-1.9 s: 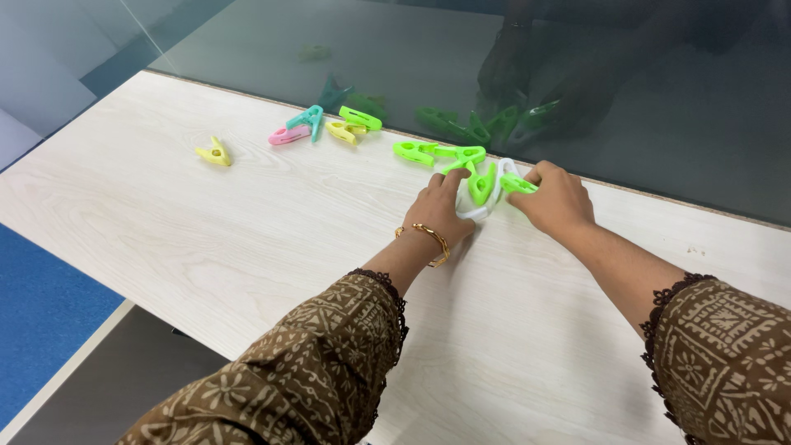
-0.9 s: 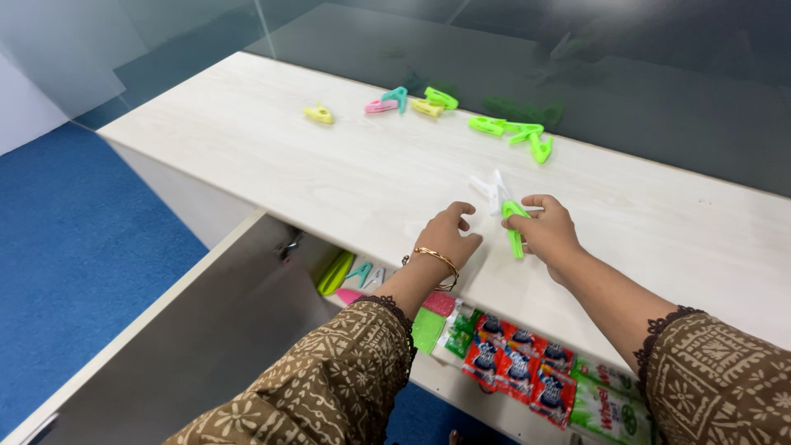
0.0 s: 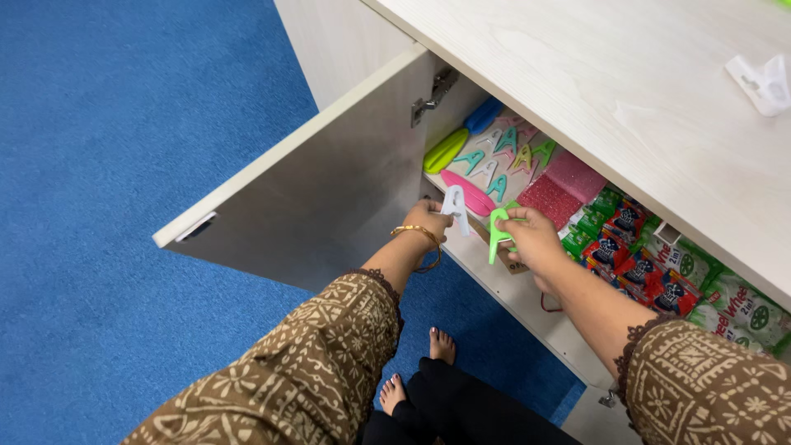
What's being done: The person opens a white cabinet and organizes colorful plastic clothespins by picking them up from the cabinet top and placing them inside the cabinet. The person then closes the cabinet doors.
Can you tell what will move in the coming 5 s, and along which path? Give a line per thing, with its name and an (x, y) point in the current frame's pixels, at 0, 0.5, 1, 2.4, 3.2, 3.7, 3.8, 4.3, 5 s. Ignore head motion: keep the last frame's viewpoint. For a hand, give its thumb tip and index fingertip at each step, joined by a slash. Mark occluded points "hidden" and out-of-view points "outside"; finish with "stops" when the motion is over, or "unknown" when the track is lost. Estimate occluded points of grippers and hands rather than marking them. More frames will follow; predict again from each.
white clothespin: (455, 206) (487, 184) (495, 157) hidden hidden hidden hidden hidden hidden
green clothespin: (498, 232) (520, 214) (528, 190) hidden hidden hidden hidden hidden hidden
white clothespin: (760, 84) (760, 84) (760, 84) (760, 84) (760, 84) outside outside outside outside
left hand: (453, 218)/(447, 213) (477, 182)/(472, 185) (490, 155)/(484, 157) (483, 91)/(479, 104) outside outside outside outside outside
right hand: (498, 223)/(501, 216) (521, 201)/(521, 205) (535, 190)/(538, 193) (492, 103)/(481, 113) outside outside outside outside outside

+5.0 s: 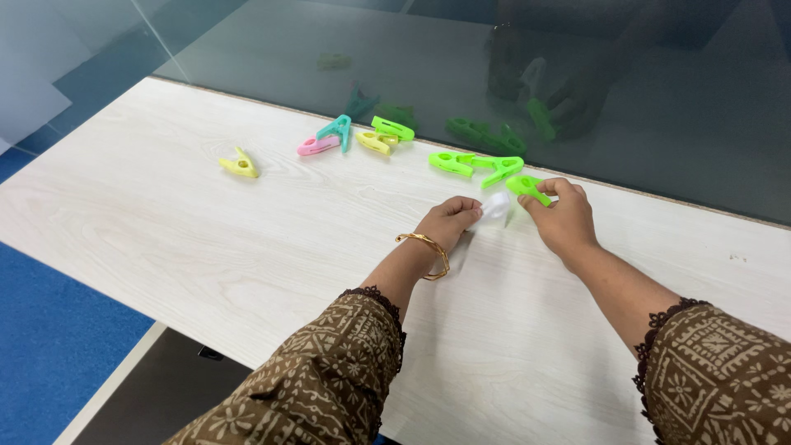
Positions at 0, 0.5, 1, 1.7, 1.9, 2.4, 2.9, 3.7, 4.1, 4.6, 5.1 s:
white clothespin: (493, 210) (394, 217) (261, 332) (258, 419) (285, 406) (333, 324) (329, 314) hidden hidden hidden hidden
green clothespin: (528, 189) (431, 216) (217, 393) outside outside (329, 380) (297, 373) (297, 373) hidden hidden hidden
left hand: (481, 211)/(486, 212) (366, 212)/(381, 231) (222, 358)/(250, 360) (243, 431)/(249, 432) (278, 409)/(283, 412) (323, 328)/(325, 322) (320, 329)/(324, 317) (232, 398)/(251, 396) (242, 404)/(263, 393) (287, 379)/(319, 357) (370, 237)/(399, 227)
right hand: (521, 200)/(538, 191) (443, 205)/(443, 233) (233, 377)/(252, 393) outside (324, 419)/(324, 422) (363, 360)/(368, 367) (361, 353)/(364, 354) (254, 429)/(260, 428) outside (364, 416)/(355, 406) (473, 281)/(454, 284)

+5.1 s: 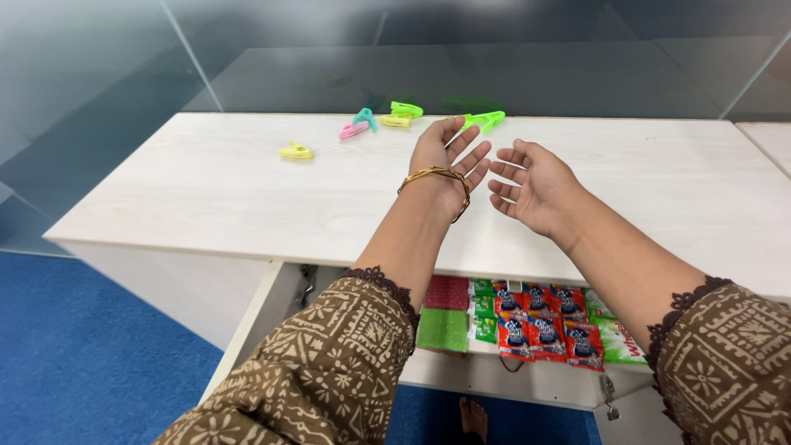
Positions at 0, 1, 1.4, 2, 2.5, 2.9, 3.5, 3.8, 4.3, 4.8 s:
green clothespin: (467, 122) (429, 146) (442, 159) (429, 157) (408, 166) (364, 182) (297, 297) (297, 358) (330, 396) (343, 380)
green clothespin: (491, 120) (469, 140) (473, 150) (468, 148) (456, 145) (415, 178) (370, 270) (377, 337) (402, 388) (407, 374)
left hand: (449, 122)/(460, 121) (449, 120)/(417, 115) (459, 139)/(436, 130) (436, 143)/(433, 131) (414, 156)/(409, 146) (357, 186)/(358, 169) (273, 319)/(289, 306) (266, 363)/(295, 362) (323, 393)/(323, 388) (340, 375)/(342, 369)
right hand: (517, 145)/(502, 156) (466, 122)/(478, 105) (465, 132)/(476, 117) (478, 142)/(482, 118) (468, 133)/(464, 126) (427, 174)/(415, 166) (366, 286)/(355, 280) (376, 358)/(367, 346) (400, 388)/(399, 389) (409, 376)/(411, 374)

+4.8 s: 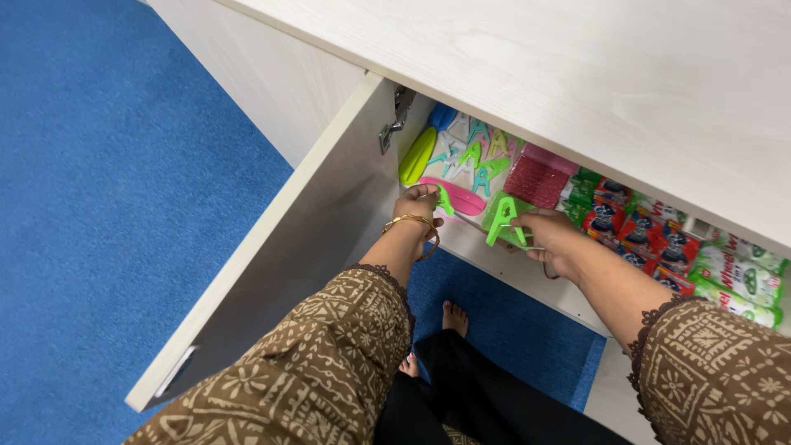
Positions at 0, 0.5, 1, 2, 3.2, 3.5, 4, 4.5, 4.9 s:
green clothespin: (444, 200) (450, 172) (447, 138) stops
green clothespin: (504, 220) (489, 188) (473, 178) stops
left hand: (437, 195)/(438, 190) (454, 174)/(449, 163) (461, 157)/(455, 140) (429, 156)/(427, 154) outside outside outside outside outside
right hand: (514, 222)/(515, 221) (506, 189)/(510, 190) (509, 178)/(505, 179) (480, 172)/(477, 176) outside outside outside outside outside

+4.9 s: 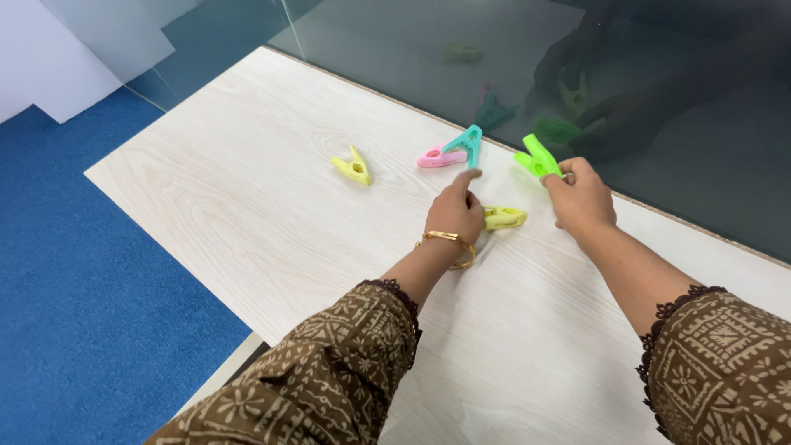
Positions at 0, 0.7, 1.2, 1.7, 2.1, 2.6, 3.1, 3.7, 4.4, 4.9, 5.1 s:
green clothespin: (539, 159) (516, 221) (498, 340) (424, 439) outside outside (433, 405) (413, 379) hidden hidden hidden
yellow clothespin: (503, 219) (433, 265) (398, 347) (332, 422) outside (335, 429) (382, 371) (350, 359) stops
left hand: (473, 198)/(479, 174) (415, 259)/(421, 252) (386, 351)/(389, 332) (316, 419)/(326, 411) outside/(313, 437) (333, 418)/(345, 406) (383, 369)/(389, 354) (373, 368)/(377, 356) (284, 392)/(303, 389) (289, 368)/(314, 355) (298, 354)/(319, 341)
right hand: (544, 179)/(554, 177) (526, 230)/(530, 227) (505, 359)/(511, 356) outside outside outside (436, 395)/(431, 395) (414, 397)/(415, 398) (334, 425)/(338, 425) (370, 374)/(370, 370) (378, 355)/(380, 350)

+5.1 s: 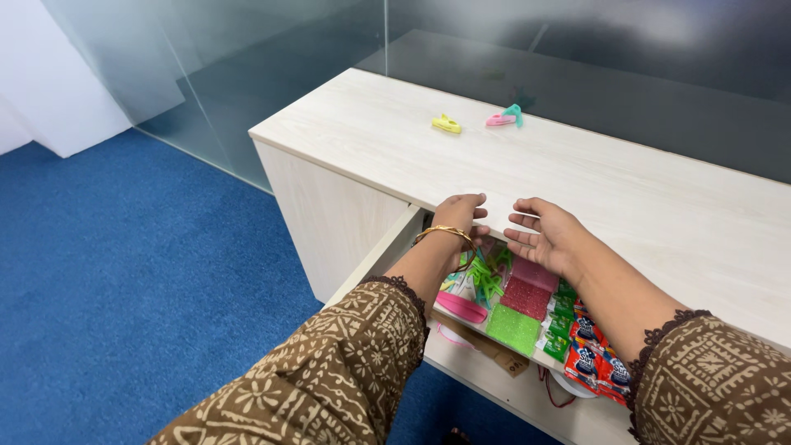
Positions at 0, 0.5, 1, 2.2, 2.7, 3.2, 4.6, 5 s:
yellow clothespin: (446, 124) (446, 124) (425, 133) (440, 145) (409, 165) (386, 214) (425, 322) (439, 332)
pink clothespin: (499, 121) (499, 121) (499, 121) (493, 129) (445, 133) (393, 200) (401, 304) (420, 304)
teal clothespin: (513, 114) (513, 114) (513, 114) (505, 123) (460, 131) (411, 193) (457, 325) (473, 332)
left hand: (481, 196)/(480, 200) (474, 163)/(472, 165) (457, 134)/(441, 122) (445, 104)/(440, 119) (400, 140)/(403, 140) (364, 208)/(375, 193) (383, 303)/(407, 312) (435, 312)/(436, 318)
right hand: (522, 204)/(516, 209) (530, 160)/(532, 165) (520, 121)/(528, 117) (506, 127)/(510, 117) (455, 134)/(459, 128) (398, 207)/(401, 195) (465, 339)/(462, 332) (483, 348)/(476, 329)

